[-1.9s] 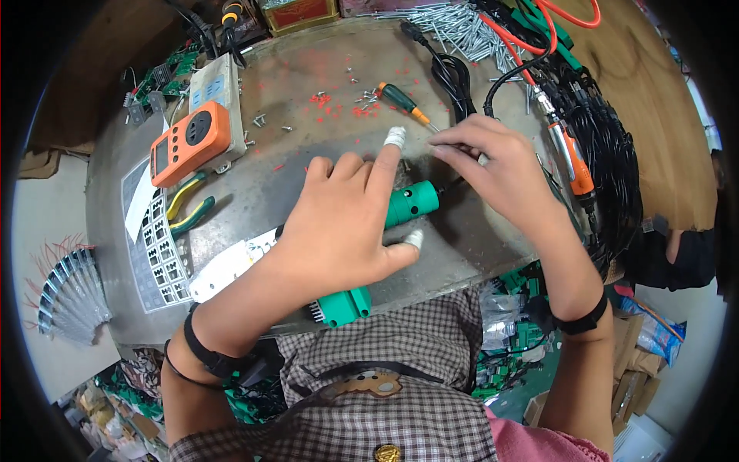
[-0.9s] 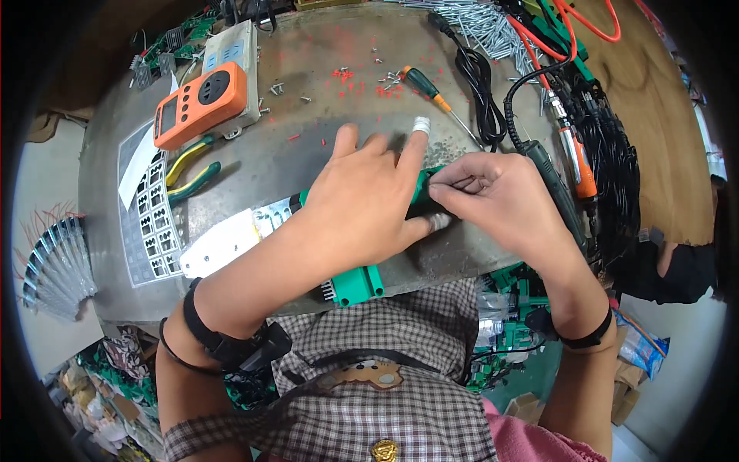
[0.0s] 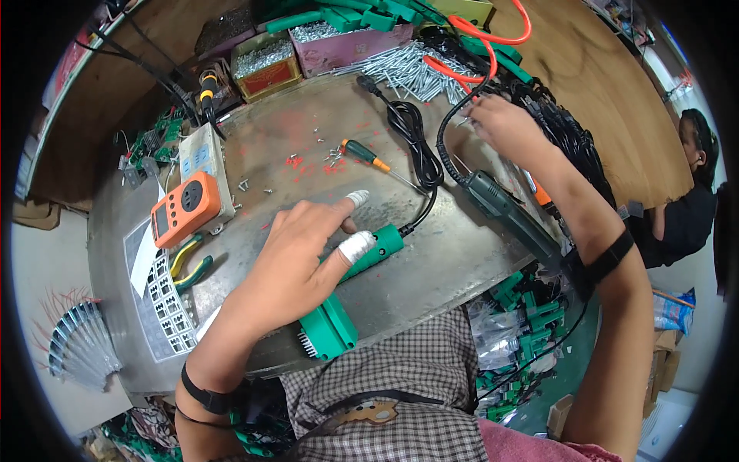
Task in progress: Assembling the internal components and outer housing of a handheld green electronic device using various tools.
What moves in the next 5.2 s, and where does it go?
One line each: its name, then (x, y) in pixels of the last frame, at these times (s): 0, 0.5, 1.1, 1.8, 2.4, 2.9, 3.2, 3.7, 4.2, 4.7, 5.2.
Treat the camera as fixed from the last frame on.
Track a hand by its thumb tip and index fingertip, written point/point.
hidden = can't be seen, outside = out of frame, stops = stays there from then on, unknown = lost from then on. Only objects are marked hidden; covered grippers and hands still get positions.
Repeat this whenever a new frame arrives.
green handheld power tool with wrapped blade: (318, 298) (315, 318) (315, 318) (328, 305) (326, 306) (333, 274) (333, 273) (336, 273) (320, 293) (313, 299) (329, 294)
dark green electric screwdriver: (512, 215) (512, 215) (512, 215) (512, 215) (512, 215) (412, 211) (417, 220) (425, 194) (516, 324) (277, 420) (341, 408)
long silver screw: hidden (414, 248) (318, 238) hidden hidden hidden hidden hidden hidden hidden hidden
long silver screw: hidden (437, 276) (333, 281) (336, 287) hidden hidden hidden hidden hidden hidden hidden
left hand: (350, 248)/(355, 201) (368, 277)/(401, 260) (323, 220)/(332, 196) (333, 250)/(318, 249) (368, 271)/(361, 213) (401, 263)/(386, 204) (402, 262)/(392, 204) (404, 258)/(389, 200) (402, 245)/(393, 184) (359, 328)/(381, 284) (360, 329)/(379, 284)
right hand: (477, 128)/(471, 117) (429, 209)/(402, 224) (363, 274)/(357, 262) (348, 281)/(351, 271) (524, 229)/(536, 186) (498, 207)/(467, 186) (494, 255)/(458, 223) (486, 165)/(454, 160) (686, 387)/(652, 334) (318, 454)/(313, 410) (368, 425)/(388, 372)

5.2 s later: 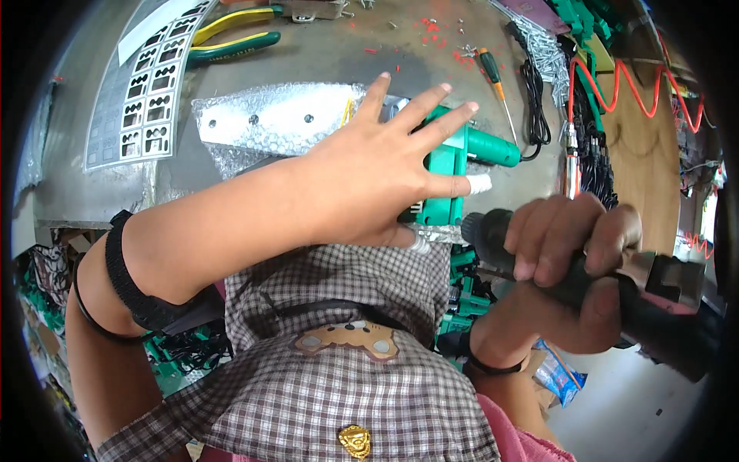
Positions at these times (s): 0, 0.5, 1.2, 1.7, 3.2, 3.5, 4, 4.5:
green handheld power tool with wrapped blade: (441, 156) (441, 159) (421, 176) (396, 175) (409, 169) (407, 168) (393, 170) (397, 171)
dark green electric screwdriver: (589, 283) (637, 224) (593, 158) (526, 177) (519, 168) (525, 173) (509, 205) (512, 210)
left hand: (401, 218)/(466, 181) (425, 223)/(477, 151) (419, 169)/(402, 107) (344, 201)/(355, 131) (349, 189)/(378, 76) (344, 192)/(388, 95) (345, 199)/(355, 121) (350, 194)/(356, 125)
right hand: (611, 304)/(592, 259) (694, 278)/(682, 200) unknown

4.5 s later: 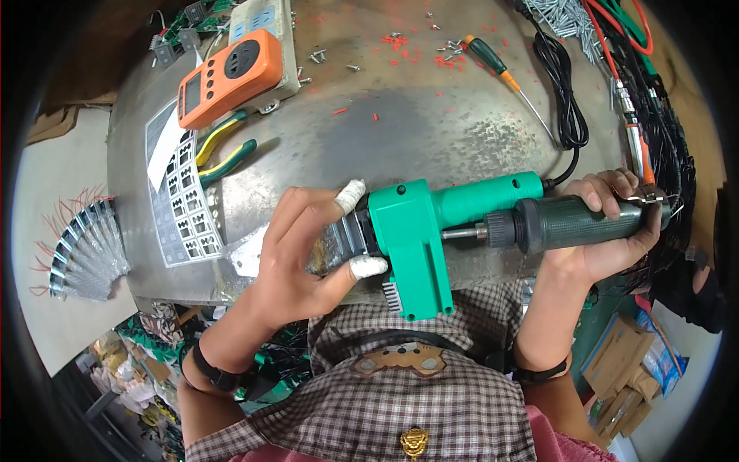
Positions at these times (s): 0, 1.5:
dark green electric screwdriver: (566, 222) (629, 214)
left hand: (368, 262)/(349, 201) (327, 244)/(345, 188)
right hand: (662, 216)/(641, 193) (360, 225)/(402, 184)

